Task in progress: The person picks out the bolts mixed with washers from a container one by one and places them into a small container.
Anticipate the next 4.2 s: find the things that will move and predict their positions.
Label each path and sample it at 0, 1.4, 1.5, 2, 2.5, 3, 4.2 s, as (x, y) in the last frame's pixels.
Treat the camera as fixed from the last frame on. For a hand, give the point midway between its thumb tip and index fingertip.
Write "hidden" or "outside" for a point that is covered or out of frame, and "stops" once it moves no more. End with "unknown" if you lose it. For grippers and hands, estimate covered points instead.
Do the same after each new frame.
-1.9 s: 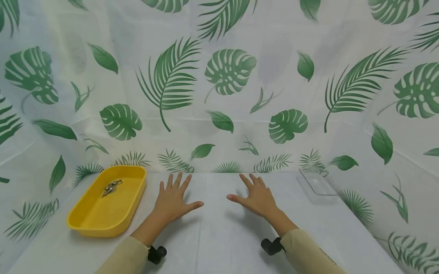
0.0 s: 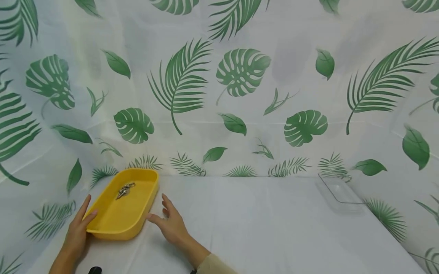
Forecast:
yellow plastic tray: (126, 204) (142, 207) (145, 207) (164, 207) (189, 204) (211, 203) (244, 203)
left hand: (101, 199) (125, 206) (129, 208) (150, 208) (174, 204) (198, 202) (230, 194)
right hand: (163, 202) (171, 205) (175, 206) (195, 205) (220, 204) (242, 203) (275, 203)

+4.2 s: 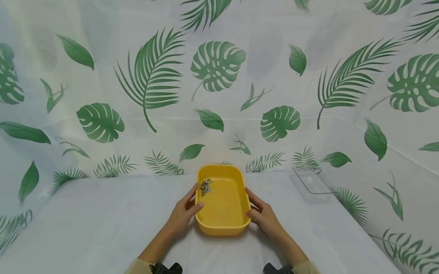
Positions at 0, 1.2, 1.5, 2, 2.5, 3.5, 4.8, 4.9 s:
right hand: (253, 199) (243, 181) (231, 178) (223, 182) (217, 185) (211, 185) stops

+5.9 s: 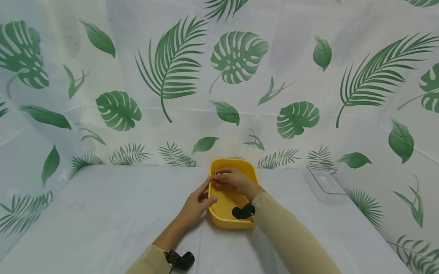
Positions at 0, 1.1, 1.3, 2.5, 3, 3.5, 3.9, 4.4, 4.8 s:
small clear plastic container: (326, 185) (326, 185) (326, 185) (326, 185) (326, 185) (317, 188) (310, 190) stops
small silver bolt: (215, 175) (246, 169) (262, 164) (320, 170) (314, 176) (305, 181) (298, 182) (302, 182) (300, 185)
right hand: (222, 174) (253, 167) (269, 165) (323, 171) (319, 177) (312, 180) (303, 181) (309, 178) (307, 183)

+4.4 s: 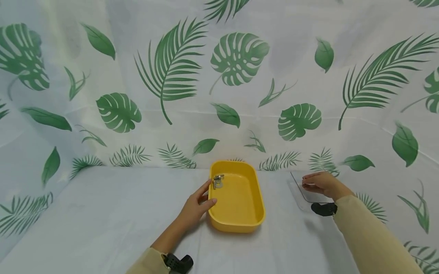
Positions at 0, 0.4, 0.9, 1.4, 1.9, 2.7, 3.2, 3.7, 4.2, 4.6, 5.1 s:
small silver bolt: (303, 185) (301, 187) (300, 187) (293, 185) stops
right hand: (310, 180) (308, 185) (309, 187) (311, 179) (290, 163) (238, 183) (229, 192) (224, 196) (220, 196) (219, 197) (221, 188)

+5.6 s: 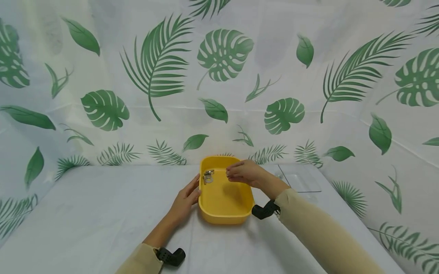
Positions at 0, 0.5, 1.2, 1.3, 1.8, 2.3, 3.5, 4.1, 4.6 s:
small silver bolt: (227, 172) (258, 174) (287, 171) (289, 171) (289, 178) (288, 180) (282, 179) stops
right hand: (233, 171) (264, 172) (292, 169) (294, 170) (295, 176) (294, 180) (284, 159) (242, 161) (220, 171)

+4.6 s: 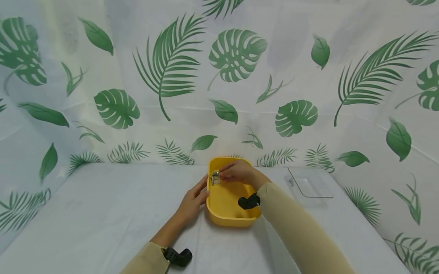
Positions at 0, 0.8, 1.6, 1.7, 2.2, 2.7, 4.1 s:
small silver bolt: (217, 181) (215, 179) (213, 176) (213, 175) (230, 172) (253, 167) (295, 176)
right hand: (228, 173) (222, 176) (220, 176) (220, 177) (238, 171) (260, 167) (301, 178)

